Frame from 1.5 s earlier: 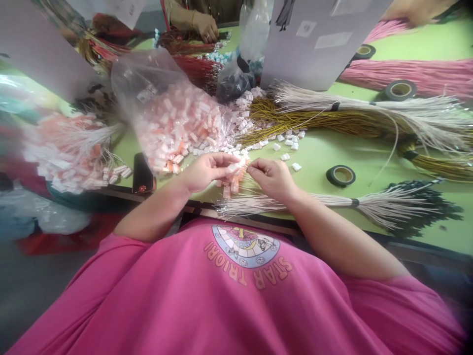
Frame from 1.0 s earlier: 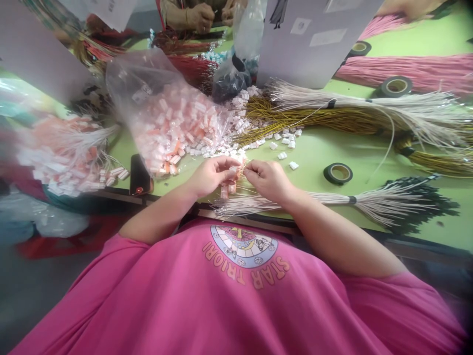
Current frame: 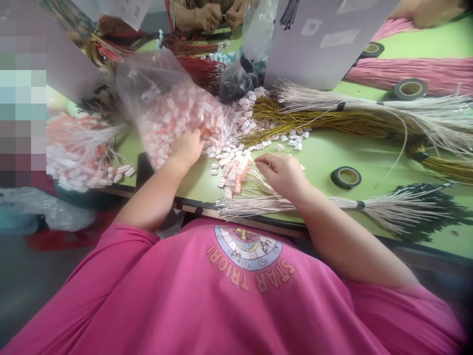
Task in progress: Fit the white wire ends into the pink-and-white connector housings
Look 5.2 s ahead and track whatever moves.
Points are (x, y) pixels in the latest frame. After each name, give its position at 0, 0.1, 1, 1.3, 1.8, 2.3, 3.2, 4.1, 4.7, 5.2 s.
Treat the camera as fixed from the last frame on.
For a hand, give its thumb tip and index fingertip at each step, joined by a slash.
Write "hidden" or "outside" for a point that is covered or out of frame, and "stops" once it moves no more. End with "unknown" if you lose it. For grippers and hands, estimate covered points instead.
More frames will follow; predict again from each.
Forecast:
small bunch of white wires: hidden hidden hidden hidden hidden hidden hidden (246, 187) (281, 150) (253, 163)
single white wire: (255, 162) (254, 166) (250, 168) (248, 172) (248, 174) (251, 175) hidden hidden hidden hidden
pink-and-white connector housing: hidden hidden (236, 172) (235, 173) (241, 175) (234, 187) hidden hidden hidden hidden
left hand: (204, 141)/(200, 137) (203, 141)/(202, 139) (241, 175)/(243, 167) (241, 176)/(241, 169) (249, 179)/(249, 173) (233, 196)/(233, 192) (237, 175)/(245, 165) (230, 219)/(232, 208) (242, 221)/(245, 215) unknown
right hand: (258, 163)/(255, 166) (255, 171)/(254, 167) (252, 173)/(252, 182) (251, 174)/(254, 184) (250, 175)/(248, 183) (255, 175)/(248, 179) (250, 202)/(251, 205) (236, 195)/(245, 196) (271, 148)/(265, 149) (245, 166)/(250, 174)

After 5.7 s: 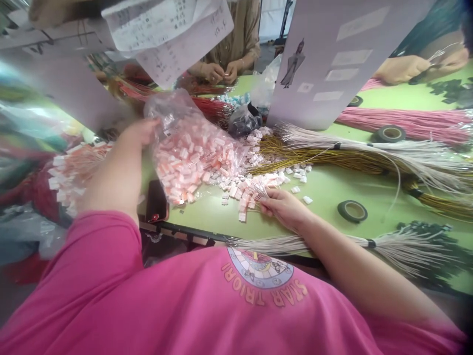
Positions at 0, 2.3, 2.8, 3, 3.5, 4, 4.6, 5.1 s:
clear plastic bag of connectors: (186, 138) hidden (193, 124) stops
small bunch of white wires: (265, 195) (259, 198) (261, 203) (261, 207) (269, 205) stops
pink-and-white connector housing: hidden hidden hidden (210, 173) (245, 209) (248, 207) (247, 210) (243, 206)
right hand: (258, 200)/(264, 208) (254, 203)/(258, 212) (257, 210)/(261, 217) (257, 214)/(265, 218) (260, 211)/(264, 215) (264, 208)/(271, 214) (264, 210)/(271, 215) (259, 208)/(262, 211)

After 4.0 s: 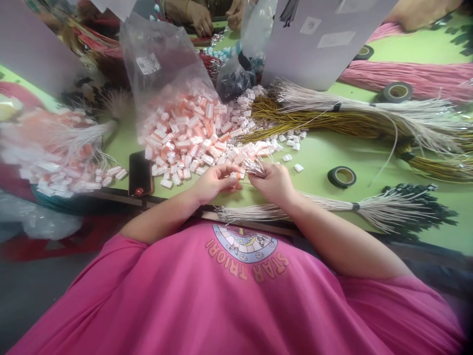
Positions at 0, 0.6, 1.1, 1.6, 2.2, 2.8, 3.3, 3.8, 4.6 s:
pink-and-white connector housing: hidden hidden hidden (204, 156) (231, 173) (234, 176) (234, 178) hidden hidden
left hand: (242, 179)/(239, 172) (243, 182)/(240, 176) (226, 176)/(227, 169) (206, 164)/(207, 160) (238, 179)/(239, 170) (242, 182)/(239, 175) (235, 180)/(236, 173) unknown
right hand: (252, 176)/(259, 181) (251, 178)/(259, 183) (246, 175)/(250, 180) (250, 178)/(256, 183) (247, 176)/(251, 181) (249, 178)/(256, 184) (244, 177)/(248, 182) (251, 175)/(257, 180) (248, 177)/(255, 181)

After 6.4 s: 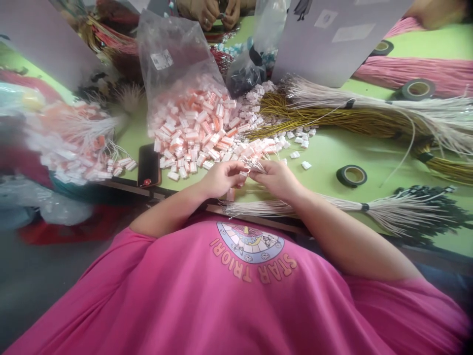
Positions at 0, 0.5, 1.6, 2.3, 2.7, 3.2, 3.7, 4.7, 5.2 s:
pink-and-white connector housing: hidden hidden hidden hidden hidden hidden (223, 165) (241, 172) (241, 173)
left hand: (248, 178)/(248, 175) (202, 162)/(202, 158) (249, 177)/(248, 169) (250, 178)/(250, 174) (250, 180)/(251, 176) (200, 169)/(196, 166) (220, 167)/(225, 157) (249, 176)/(244, 169) (249, 178)/(245, 173)
right hand: (248, 174)/(252, 180) (254, 172)/(260, 181) (257, 173)/(268, 178) (255, 173)/(262, 178) (254, 173)/(258, 179) (255, 171)/(256, 176) (253, 172)/(261, 179) (258, 174)/(264, 178) (256, 176)/(261, 180)

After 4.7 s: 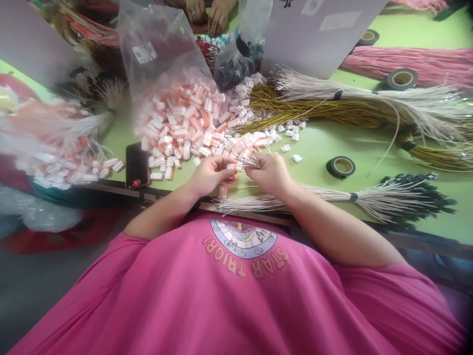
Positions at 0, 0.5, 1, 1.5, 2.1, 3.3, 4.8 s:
left hand: (240, 172)/(235, 165) (240, 174)/(236, 169) (240, 176)/(239, 174) (198, 166)/(202, 162) (227, 162)/(230, 159) (239, 172)/(237, 162) (203, 154)/(210, 152)
right hand: (249, 169)/(255, 173) (247, 171)/(252, 175) (242, 171)/(245, 177) (246, 164)/(250, 170) (249, 167)/(254, 170) (245, 164)/(250, 173) (247, 164)/(249, 171)

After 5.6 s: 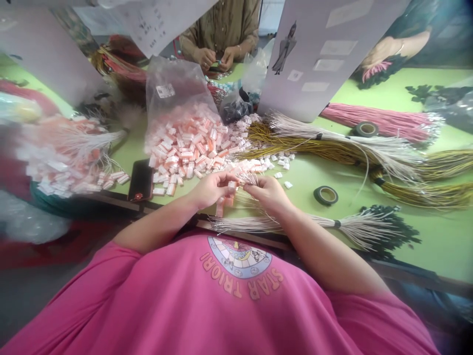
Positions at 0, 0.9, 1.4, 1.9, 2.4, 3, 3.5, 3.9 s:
left hand: (238, 189)/(238, 183) (236, 191)/(239, 188) (238, 193)/(243, 188) (198, 174)/(207, 172) (232, 186)/(232, 183) (236, 190)/(234, 182) stops

